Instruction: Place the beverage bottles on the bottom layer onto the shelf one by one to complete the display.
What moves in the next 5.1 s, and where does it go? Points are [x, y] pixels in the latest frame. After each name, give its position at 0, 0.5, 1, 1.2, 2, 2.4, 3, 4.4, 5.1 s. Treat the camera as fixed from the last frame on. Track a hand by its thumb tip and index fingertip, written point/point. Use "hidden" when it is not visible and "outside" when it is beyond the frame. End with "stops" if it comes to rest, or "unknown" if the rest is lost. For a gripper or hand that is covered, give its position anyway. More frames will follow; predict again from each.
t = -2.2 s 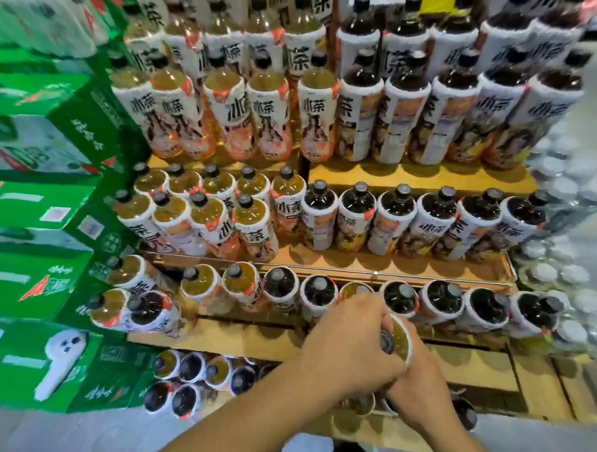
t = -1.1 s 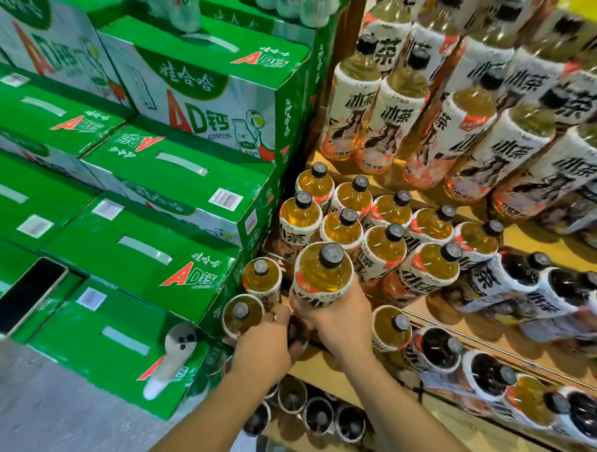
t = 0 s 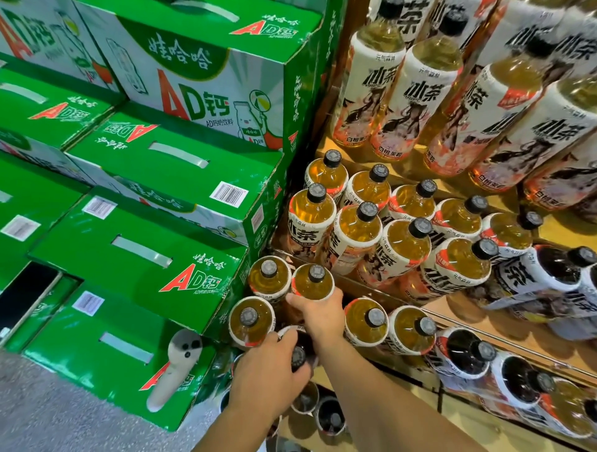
yellow iced tea bottle: [312, 284] [311, 299] [314, 304] stops
dark iced tea bottle: [297, 349] [297, 345] [336, 372] [388, 406] outside outside [516, 417] [533, 390] [533, 390]
yellow iced tea bottle: [562, 410] [562, 410] [562, 410] [562, 410] [562, 410] [566, 422] outside [384, 429] [310, 354]
left hand: [315, 360]/[303, 341] [317, 355]/[300, 346] [362, 399]/[345, 380] [431, 441]/[409, 412] outside outside/[591, 404] outside [399, 435]/[390, 424] [322, 356]/[307, 346]
right hand: [288, 296]/[323, 287] [292, 309]/[328, 297] [339, 396]/[342, 354] [383, 449]/[404, 386] outside outside outside/[595, 439] outside/[540, 435] [297, 384]/[319, 348]

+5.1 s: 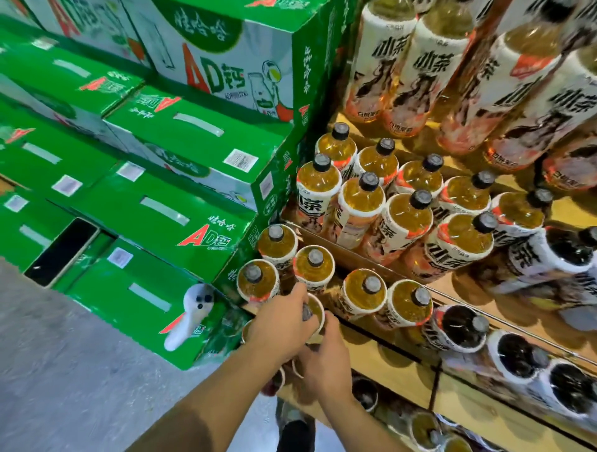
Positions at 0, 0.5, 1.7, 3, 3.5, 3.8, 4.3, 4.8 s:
yellow iced tea bottle: [309, 315] [304, 304] [297, 309] stops
yellow iced tea bottle: hidden hidden [304, 361] [311, 415] [318, 417] [302, 394] [304, 365] [306, 364]
dark iced tea bottle: hidden hidden [268, 380] [277, 383] [280, 384] [280, 386] [286, 408] [306, 427]
left hand: [317, 313]/[304, 303] [307, 308]/[304, 287] [246, 373]/[243, 350] [275, 384]/[277, 368] [275, 384]/[276, 366] [277, 388]/[273, 379] [288, 410]/[285, 400] [314, 436]/[310, 414]
right hand: [294, 338]/[317, 309] [294, 324]/[313, 299] [286, 376]/[297, 353] [308, 421]/[316, 412] [312, 423]/[322, 412] [301, 400]/[309, 389] [301, 385]/[308, 362] [313, 406]/[315, 378]

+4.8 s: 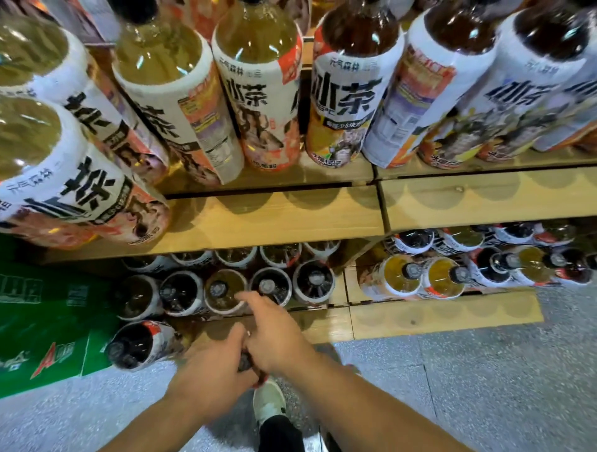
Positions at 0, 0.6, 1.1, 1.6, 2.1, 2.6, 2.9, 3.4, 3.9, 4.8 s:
dark iced tea bottle: [248, 362] [372, 339] [477, 338] [486, 318] [462, 295] [441, 268] stops
yellow iced tea bottle: [441, 277] [441, 277] [441, 277] [448, 283] [418, 350] [368, 330] [347, 333] [287, 349] [193, 355] [190, 338]
left hand: [264, 366]/[248, 343] [390, 357]/[372, 336] [477, 307]/[461, 299] [473, 298]/[466, 279] [442, 360]/[424, 342] [387, 341]/[366, 330] [359, 342]/[344, 331] [295, 358]/[280, 354] [198, 365]/[180, 365] [134, 355]/[120, 334]
right hand: [247, 331]/[236, 296] [362, 358]/[364, 328] [459, 354]/[484, 318] [468, 333]/[492, 300] [445, 309]/[472, 276] [421, 280]/[451, 268] [434, 283]/[470, 270] [285, 379]/[285, 321] [199, 376]/[188, 330] [175, 365]/[194, 317]

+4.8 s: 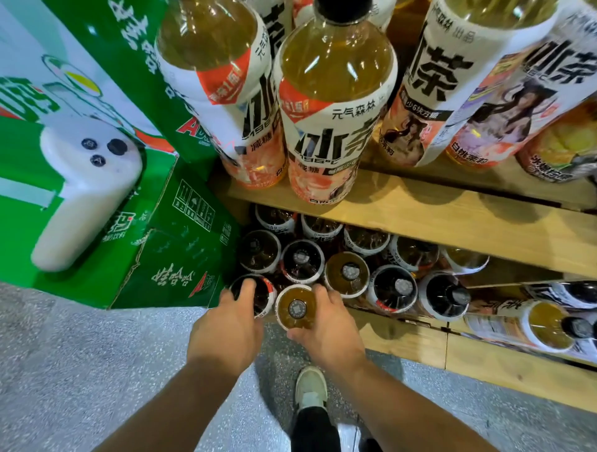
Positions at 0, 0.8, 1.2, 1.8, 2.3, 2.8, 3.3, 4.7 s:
dark iced tea bottle: [252, 294] [298, 388] [434, 391] [556, 400] [546, 375] [547, 349] [534, 316] [541, 320]
yellow iced tea bottle: [532, 325] [532, 325] [532, 325] [536, 322] [505, 322] [469, 364] [415, 392] [338, 346]
left hand: [262, 308]/[253, 283] [329, 380]/[304, 368] [487, 424]/[472, 393] outside [554, 330]/[541, 297] [518, 381]/[509, 364] [458, 410]/[441, 388] [354, 358]/[339, 350]
right hand: [287, 330]/[309, 290] [317, 414]/[314, 364] [456, 427]/[448, 371] [581, 426]/outside [553, 397]/[585, 364] [544, 365]/[580, 337] [518, 321]/[548, 326] [381, 296]/[398, 269]

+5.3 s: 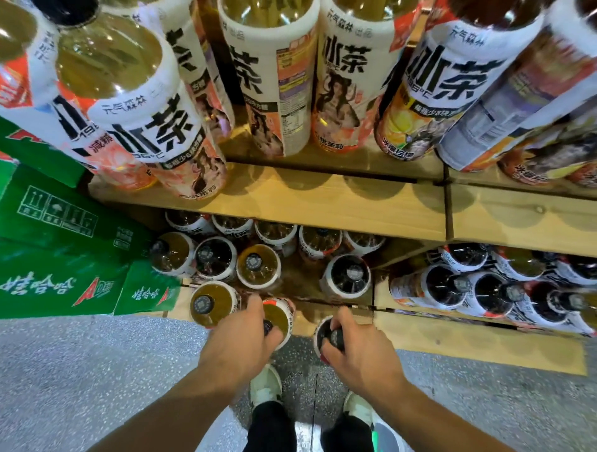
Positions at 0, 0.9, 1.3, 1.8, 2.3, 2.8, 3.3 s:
yellow iced tea bottle: [275, 321] [316, 273] hidden hidden hidden hidden hidden
dark iced tea bottle: [330, 338] [424, 328] [486, 351] [565, 386] [587, 399] outside outside
yellow iced tea bottle: [518, 263] [518, 263] [518, 263] [518, 263] [522, 263] [570, 285] outside
left hand: [278, 322]/[264, 314] [316, 268]/[300, 277] [375, 277]/[352, 269] [564, 284]/[554, 244] [538, 273]/[517, 246] [577, 296]/[586, 277] outside
right hand: [320, 339]/[334, 326] [429, 329]/[447, 324] [500, 349]/[525, 353] [594, 388]/outside outside outside outside

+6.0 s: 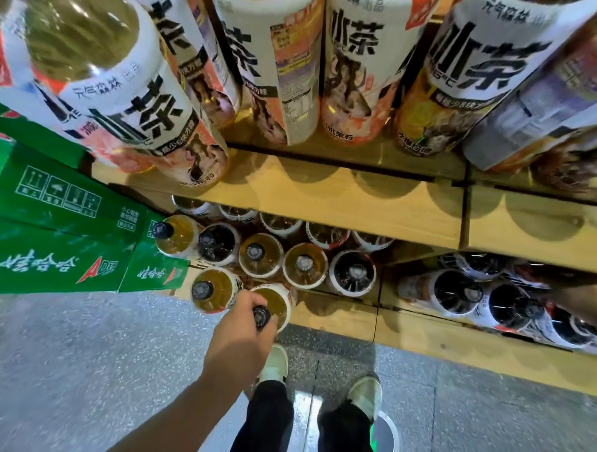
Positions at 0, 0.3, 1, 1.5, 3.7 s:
yellow iced tea bottle: [271, 306] [271, 305] [297, 314] [350, 301] hidden
dark iced tea bottle: [353, 272] [353, 272] [347, 272] [397, 322] outside
left hand: [275, 317]/[264, 308] [272, 313]/[261, 299] [302, 318]/[291, 303] [356, 305]/[345, 287] outside
right hand: outside [528, 302]/[549, 316] [340, 277]/[351, 269] [403, 324]/[411, 312] outside

